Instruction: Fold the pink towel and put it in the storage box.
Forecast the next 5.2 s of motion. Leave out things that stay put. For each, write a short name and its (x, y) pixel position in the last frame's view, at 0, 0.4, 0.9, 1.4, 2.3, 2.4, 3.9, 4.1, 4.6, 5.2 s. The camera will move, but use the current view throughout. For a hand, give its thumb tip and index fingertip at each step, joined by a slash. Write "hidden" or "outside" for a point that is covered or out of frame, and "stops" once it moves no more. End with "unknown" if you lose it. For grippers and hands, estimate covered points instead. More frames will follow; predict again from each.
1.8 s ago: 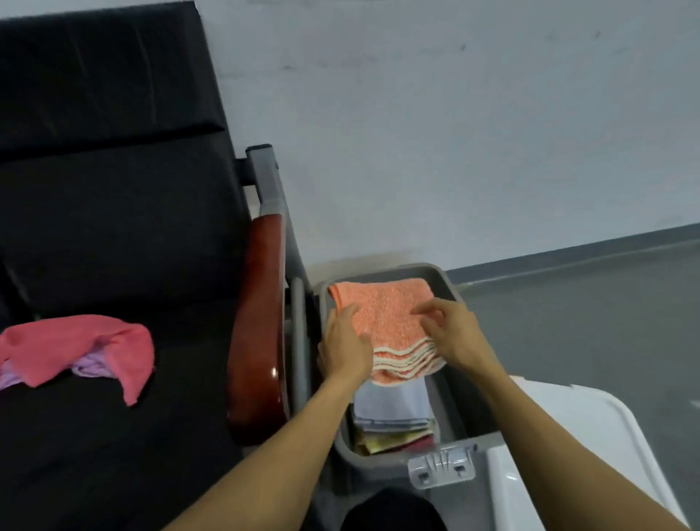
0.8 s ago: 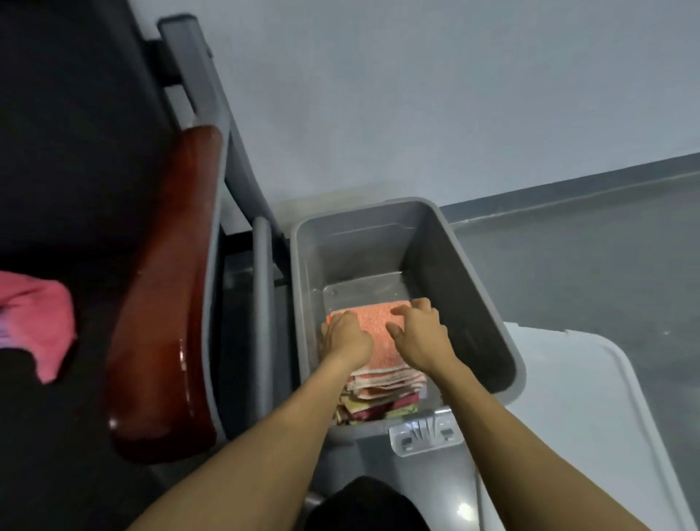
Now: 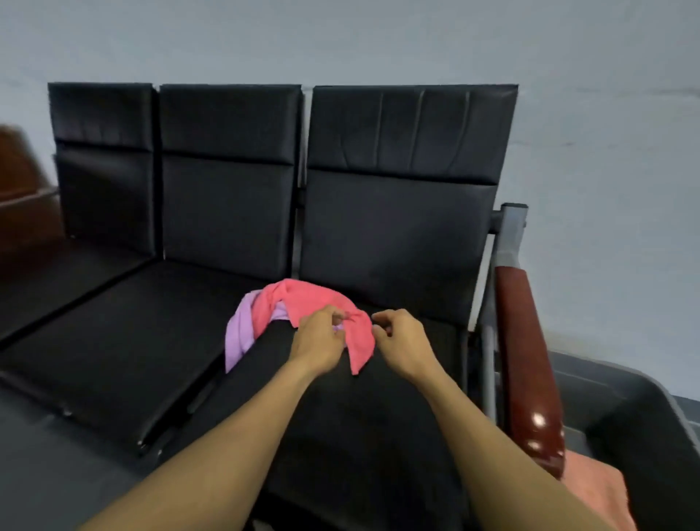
pink towel: (315, 300) (315, 300) (305, 330) (324, 366) (345, 374) (349, 376) (355, 423) (355, 432) (345, 403) (354, 419)
left hand: (337, 334)/(346, 320) (329, 374)/(332, 356) (356, 385)/(370, 379) (321, 384)/(304, 352) (318, 382)/(319, 363) (314, 372)/(324, 366) (347, 386)/(336, 393) (358, 392)/(358, 377) (322, 338)/(317, 337) (364, 362)/(364, 357)
right hand: (375, 329)/(374, 317) (349, 380)/(343, 372) (389, 389)/(384, 384) (381, 403)/(389, 401) (401, 386)/(403, 372) (396, 390)/(396, 369) (375, 397)/(373, 394) (365, 381)/(366, 386) (372, 369)/(381, 371) (375, 375)/(369, 364)

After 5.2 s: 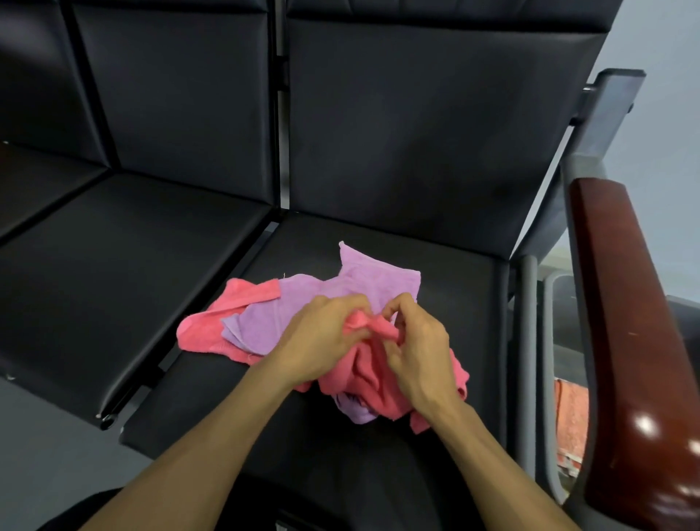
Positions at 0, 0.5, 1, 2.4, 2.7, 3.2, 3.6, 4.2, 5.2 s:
pink towel: (363, 367) (363, 355) (353, 350) (361, 355) (360, 352) (365, 355) (355, 356) (350, 347) (354, 360)
left hand: (377, 325)/(377, 318) (363, 329)/(352, 338) (321, 297)/(321, 302) (355, 316)/(366, 298) (356, 303)/(343, 312) (363, 310)/(362, 316) (361, 309)/(359, 313) (334, 289)/(334, 291) (361, 307)/(366, 307)
right hand: (392, 338)/(385, 328) (383, 337)/(390, 339) (370, 323)/(365, 328) (382, 309)/(381, 321) (375, 311)/(380, 293) (378, 317)/(373, 316) (375, 314)/(370, 315) (389, 307)/(392, 291) (365, 308)/(369, 316)

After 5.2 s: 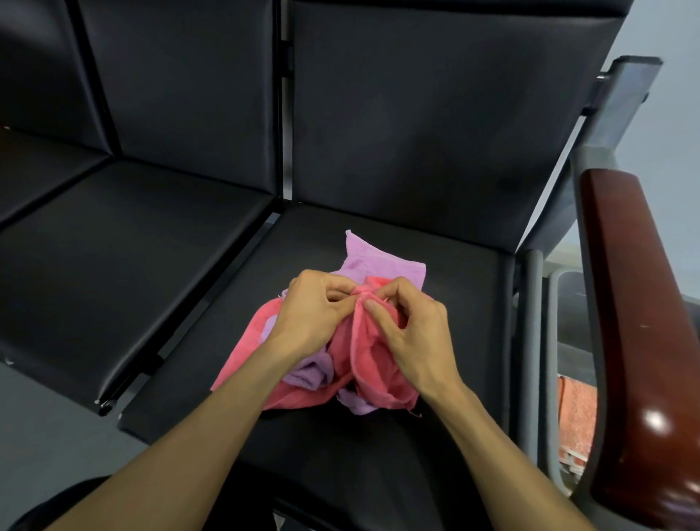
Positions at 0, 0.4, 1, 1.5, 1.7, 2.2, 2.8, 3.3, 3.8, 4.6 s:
pink towel: (355, 350) (353, 351) (320, 337) (313, 334) (310, 334) (308, 335) (303, 336) (308, 334) (301, 295) (316, 327)
left hand: (364, 297)/(369, 297) (348, 297)/(356, 300) (250, 286)/(264, 290) (230, 281)/(241, 283) (223, 283)/(235, 286) (213, 286)/(224, 289) (198, 272)/(209, 272) (151, 250)/(165, 246) (43, 140)/(59, 129) outside
right hand: (368, 298)/(372, 306) (373, 309)/(368, 316) (398, 322)/(398, 323) (373, 326)/(391, 331) (401, 311)/(404, 320) (439, 356)/(435, 347) (441, 339)/(445, 343) (495, 282)/(486, 271) (607, 147)/(604, 104) outside

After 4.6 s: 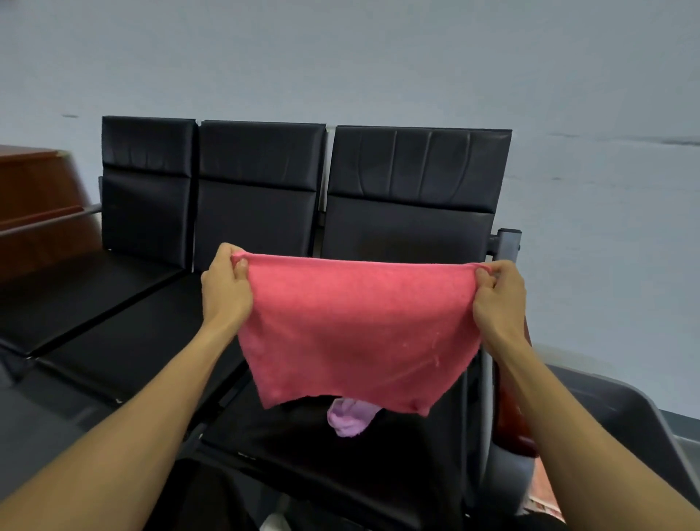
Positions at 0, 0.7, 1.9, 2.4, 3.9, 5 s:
pink towel: (355, 328) (361, 420) (363, 429) (365, 432) (353, 427) (347, 422)
left hand: (236, 260)/(246, 263) (314, 341)/(317, 346) (375, 380)/(358, 374) (365, 385)/(359, 378) (313, 353)/(315, 350) (315, 334)/(316, 328)
right hand: (486, 268)/(478, 270) (412, 349)/(409, 351) (374, 370)/(364, 377) (372, 382)/(368, 368) (375, 368)/(377, 370) (387, 355)/(386, 355)

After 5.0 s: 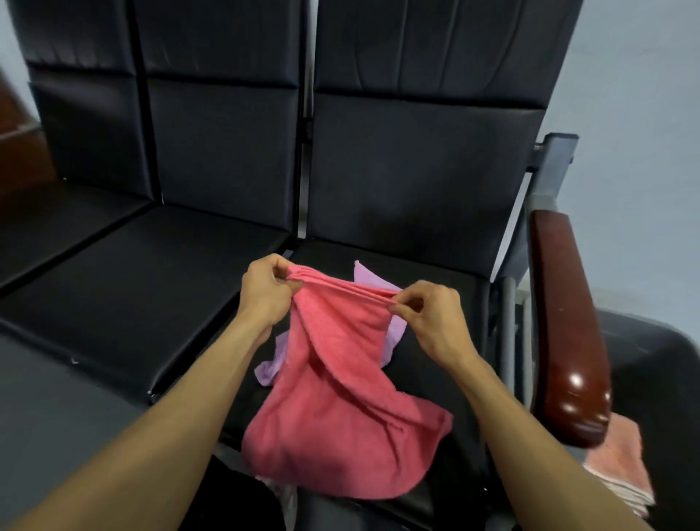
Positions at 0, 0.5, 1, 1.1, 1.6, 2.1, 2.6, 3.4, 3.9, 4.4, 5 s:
pink towel: (341, 394) (331, 319) (338, 307) (348, 299) (361, 399) (368, 394) (361, 391) (358, 395) (359, 400) (359, 397) (359, 375)
left hand: (298, 283)/(299, 276) (276, 200)/(277, 192) (273, 174)/(270, 172) (269, 175)/(266, 173) (293, 206)/(306, 208) (335, 293)/(336, 301) (338, 330)/(327, 315) (324, 354)/(338, 337) (324, 399)/(345, 349) (350, 367)/(342, 337) (332, 331)/(329, 314)
right hand: (393, 309)/(392, 310) (416, 197)/(436, 205) (459, 185)/(455, 188) (462, 188)/(458, 154) (451, 212)/(445, 222) (423, 303)/(427, 315) (400, 350)/(415, 328) (399, 377)/(397, 348) (390, 407)/(391, 364) (378, 366)/(383, 354) (396, 348)/(400, 331)

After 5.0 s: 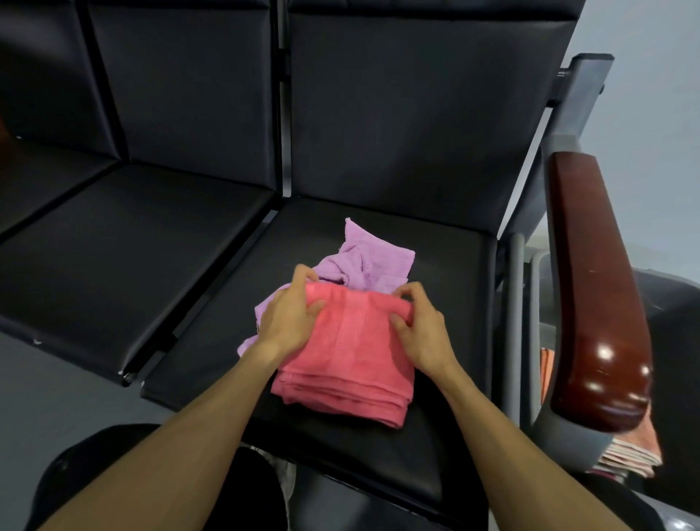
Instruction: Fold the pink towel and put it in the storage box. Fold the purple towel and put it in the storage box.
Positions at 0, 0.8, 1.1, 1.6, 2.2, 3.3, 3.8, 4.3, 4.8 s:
pink towel: (350, 350) (356, 349) (356, 337) (510, 243) outside (605, 405) (623, 433) stops
purple towel: (355, 266) (355, 266) (355, 266) (355, 266) (355, 266) (355, 266) (355, 266) (355, 266) (328, 290)
left hand: (319, 300)/(315, 282) (329, 329)/(337, 314) (312, 315)/(334, 319) (418, 237)/(451, 183) outside (585, 432)/(581, 403) (647, 378)/(639, 353) (550, 212)/(572, 162) (320, 308)/(332, 309)
right hand: (392, 317)/(397, 299) (393, 332)/(381, 311) (411, 335)/(382, 301) (564, 250)/(550, 171) outside (625, 446)/(627, 415) (677, 389)/(685, 364) (616, 185)/(618, 153) (355, 313)/(344, 291)

